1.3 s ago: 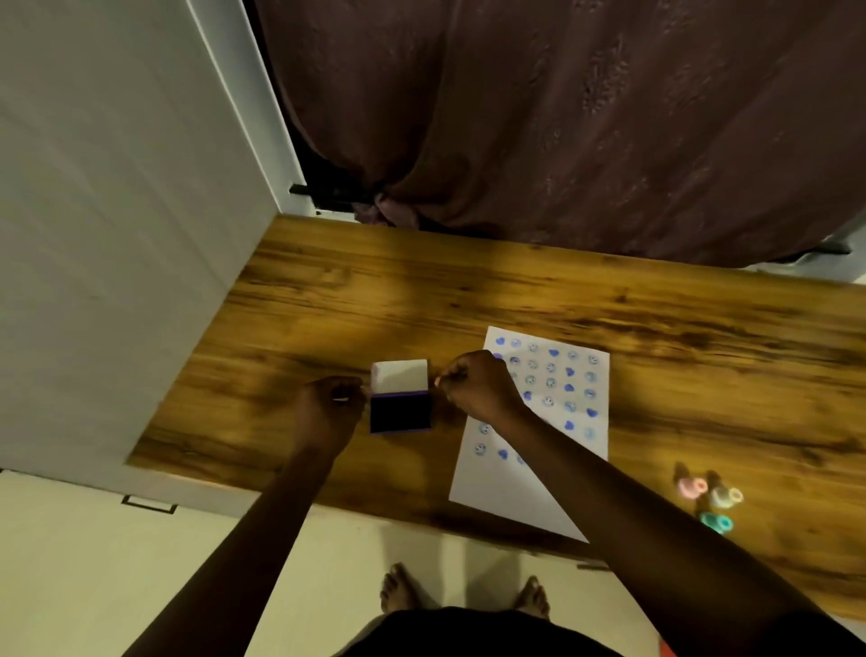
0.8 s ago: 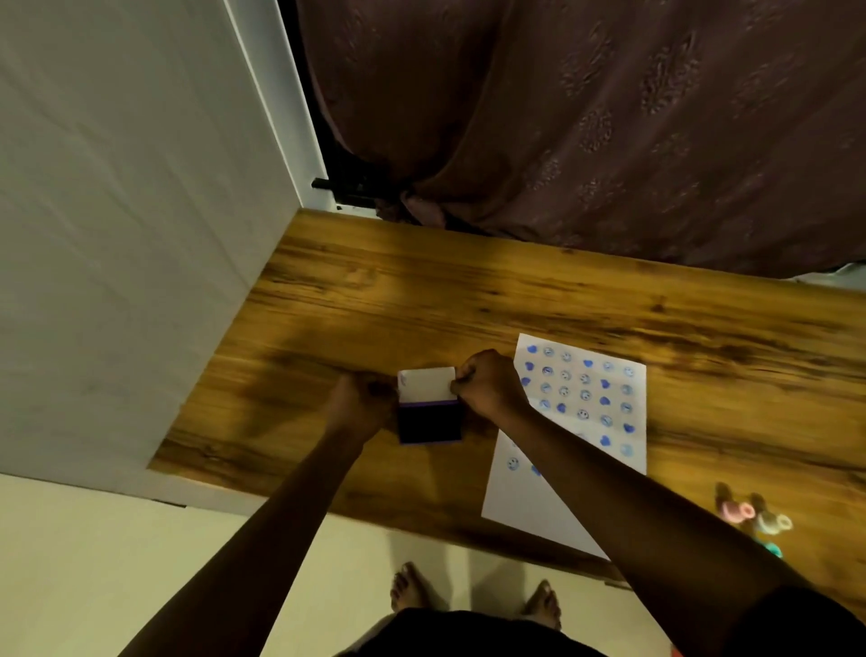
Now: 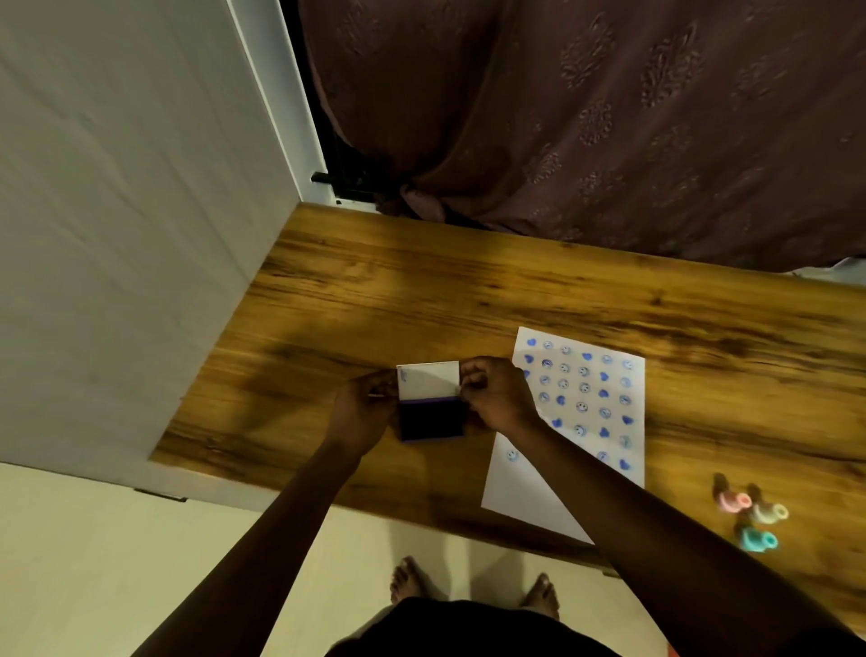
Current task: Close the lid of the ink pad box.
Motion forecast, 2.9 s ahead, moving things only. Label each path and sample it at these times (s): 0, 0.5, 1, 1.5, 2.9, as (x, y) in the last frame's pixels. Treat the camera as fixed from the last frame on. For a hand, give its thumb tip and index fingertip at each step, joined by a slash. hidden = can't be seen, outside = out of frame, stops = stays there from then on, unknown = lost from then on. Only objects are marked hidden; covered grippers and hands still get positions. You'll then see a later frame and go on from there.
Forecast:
ink pad box with white lid: (430, 410) (431, 426) (428, 429) (462, 393) (717, 428)
left hand: (394, 402)/(409, 377) (391, 415)/(399, 406) (395, 438)/(397, 425) (430, 402)/(429, 383) (687, 426)/(679, 406)
right hand: (461, 390)/(458, 377) (462, 412)/(457, 403) (457, 424)/(456, 410) (496, 399)/(495, 378) (761, 446)/(762, 437)

